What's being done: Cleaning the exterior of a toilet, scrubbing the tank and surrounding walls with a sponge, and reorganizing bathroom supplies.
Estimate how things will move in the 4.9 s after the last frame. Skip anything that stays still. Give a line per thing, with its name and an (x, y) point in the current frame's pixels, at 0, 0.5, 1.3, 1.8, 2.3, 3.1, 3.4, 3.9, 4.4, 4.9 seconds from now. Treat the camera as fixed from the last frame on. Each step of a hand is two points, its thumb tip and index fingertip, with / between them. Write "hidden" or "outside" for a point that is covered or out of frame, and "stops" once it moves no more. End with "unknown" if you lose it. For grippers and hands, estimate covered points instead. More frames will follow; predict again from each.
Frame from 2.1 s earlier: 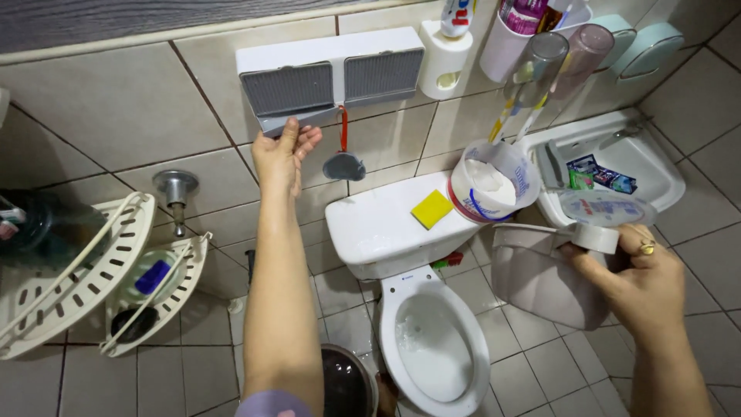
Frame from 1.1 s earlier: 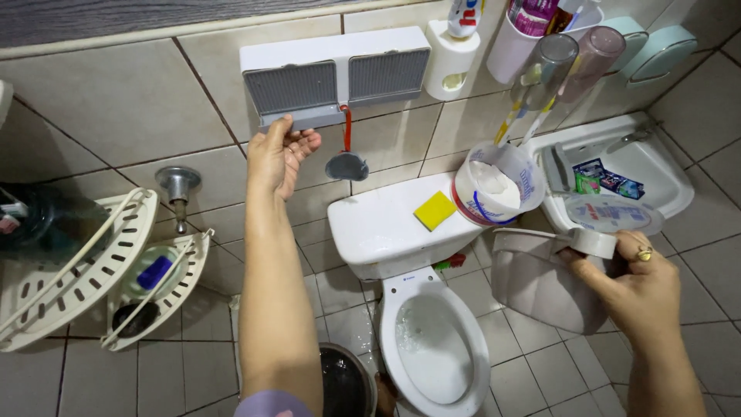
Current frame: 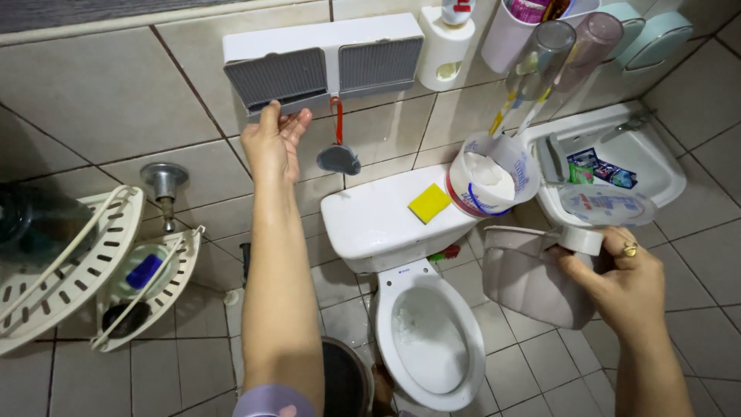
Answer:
gray plastic water dipper: (540, 275) (539, 275) (531, 271) (541, 264) (554, 260) (443, 283) (368, 275) (475, 276) (535, 300) (535, 299)
gray soap holder drip tray: (376, 90) (376, 90) (376, 90) (375, 96) (380, 123) (284, 248) (339, 211) (357, 133) (382, 105) (376, 93)
left hand: (275, 101)/(281, 114) (279, 109)/(272, 128) (333, 122)/(329, 125) (372, 86)/(370, 101) (386, 130)/(383, 135) (286, 239)/(272, 232) (344, 227)/(340, 213) (362, 151)/(351, 133) (383, 105)/(366, 111) (369, 83)/(354, 106)
right hand: (557, 254)/(595, 270) (556, 254)/(573, 254) (561, 261)/(577, 250) (572, 269)/(580, 269) (584, 249)/(592, 240) (418, 267)/(414, 239) (344, 269)/(343, 243) (482, 268)/(484, 244) (553, 288)/(556, 273) (554, 291)/(558, 276)

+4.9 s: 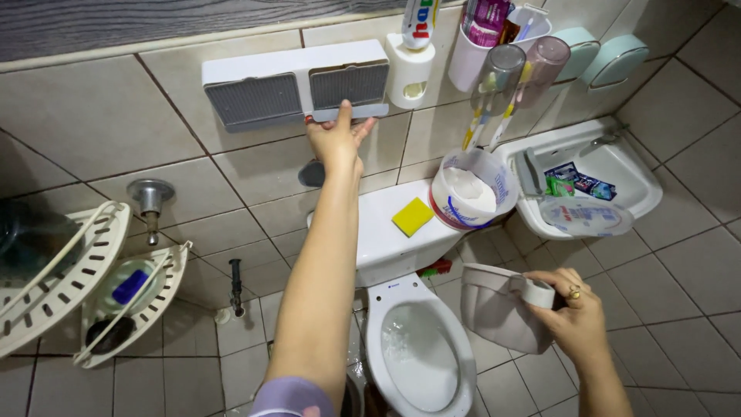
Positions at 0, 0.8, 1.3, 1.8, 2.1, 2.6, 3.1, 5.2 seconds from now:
gray plastic water dipper: (506, 306) (505, 307) (491, 299) (489, 313) (409, 331) (281, 386) (310, 415) (413, 336)
left hand: (343, 103)/(330, 124) (336, 111)/(324, 121) (343, 89)/(341, 89) (368, 157)/(361, 152) (364, 316)/(365, 330) outside outside (388, 399)/(379, 393)
right hand: (523, 297)/(527, 282) (522, 301)/(526, 285) (509, 290)/(511, 278) (505, 309)/(506, 291) (402, 359)/(391, 330) outside/(291, 416) (382, 386)/(374, 381) (455, 338)/(442, 333)

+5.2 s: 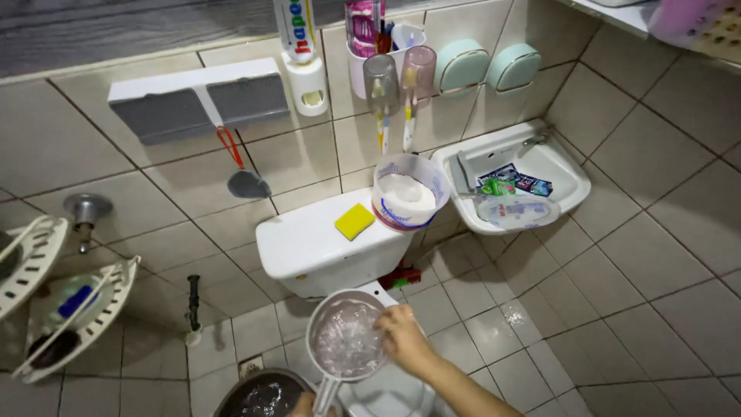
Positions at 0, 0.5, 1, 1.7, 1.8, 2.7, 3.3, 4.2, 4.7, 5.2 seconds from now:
gray plastic water dipper: (348, 336) (294, 255) (287, 223) stops
plastic tub of white powder: (410, 192) (410, 192) (410, 192) (412, 194) (411, 194) (416, 194) (407, 281) (331, 414) outside outside
small translucent scoop cup: hidden hidden hidden (408, 193) (408, 193) (408, 193) (408, 193) (337, 390) (305, 416) outside
left hand: (326, 401)/(319, 395) (290, 319)/(281, 321) (294, 264)/(281, 270) (273, 283)/(260, 283) (276, 286)/(260, 284) outside (367, 315)/(364, 312) outside outside outside
right hand: (387, 335)/(375, 331) (471, 341)/(463, 332) (424, 225)/(430, 231) (423, 210)/(425, 221) (425, 210)/(427, 222) (438, 215)/(433, 215) (454, 285)/(447, 289) (325, 391)/(317, 391) outside outside

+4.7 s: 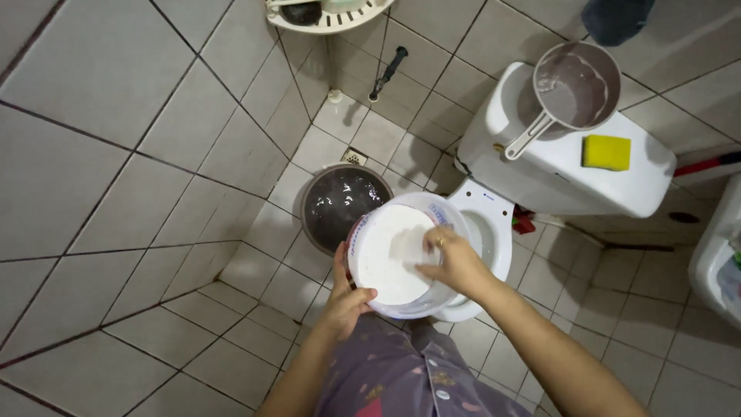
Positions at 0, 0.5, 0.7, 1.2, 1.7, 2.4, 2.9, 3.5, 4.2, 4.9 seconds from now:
plastic tub of white powder: (405, 256) (391, 258) (384, 261) (372, 249) (307, 253) (281, 249) (353, 239) (546, 279) (728, 313) outside
small translucent scoop cup: (415, 247) (387, 274) (375, 276) (387, 242) (399, 197) (375, 170) (366, 233) (576, 271) stops
round Family Pak vanilla lid: (732, 292) (732, 292) (732, 292) (732, 292) (732, 292) (732, 292) (732, 292) (732, 292) (728, 295) outside
left hand: (380, 292)/(344, 245) (372, 289)/(332, 250) (367, 292)/(327, 252) (345, 281)/(312, 242) (282, 292)/(242, 263) (258, 293)/(214, 275) (318, 278)/(283, 238) (501, 286)/(479, 232) (681, 308)/(647, 249) outside/(709, 254)
right hand: (421, 270)/(428, 252) (391, 288)/(401, 270) (379, 284)/(387, 268) (391, 249)/(401, 224) (395, 203)/(411, 182) (379, 188)/(380, 152) (363, 246)/(369, 220) (627, 266)/(619, 267) outside outside

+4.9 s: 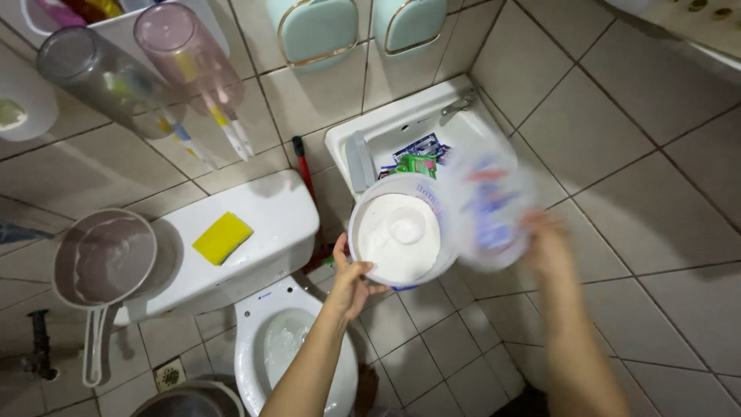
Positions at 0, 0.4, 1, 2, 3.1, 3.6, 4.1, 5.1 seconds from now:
plastic tub of white powder: (403, 233) (404, 247) (405, 250) (402, 242) (369, 220) (384, 225) (400, 231) (433, 233)
round Family Pak vanilla lid: (489, 211) (405, 222) (408, 224) (406, 225) (347, 219) (360, 223) (373, 228) (414, 234)
left hand: (370, 263)/(345, 235) (357, 231)/(356, 219) (381, 232)/(358, 220) (381, 245)/(353, 220) (359, 231)/(339, 203) unknown
right hand: (518, 217)/(520, 213) (455, 200)/(457, 196) (459, 203)/(460, 193) (417, 158)/(427, 162) (579, 255)/(583, 250) (705, 228)/(737, 220) (678, 217)/(720, 206) (522, 246)/(543, 224)

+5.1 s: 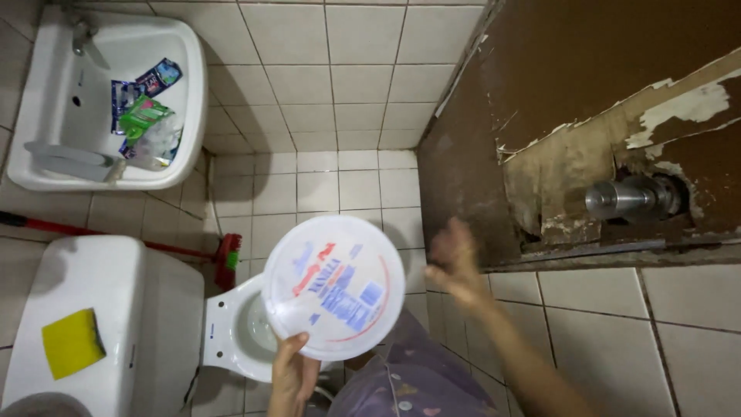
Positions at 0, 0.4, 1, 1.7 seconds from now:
plastic tub of white powder: (331, 303) (414, 318) (515, 361) (552, 390)
round Family Pak vanilla lid: (333, 286) (416, 300) (513, 342) (555, 377)
worn brown door with metal knob: (585, 139) (585, 139) (725, 148) (635, 168)
left hand: (309, 334)/(295, 291) (385, 344)/(361, 296) outside (671, 244)/(674, 215)
right hand: (434, 271)/(454, 223) (473, 313)/(447, 282) (560, 370)/(552, 328) (591, 414)/(573, 392)

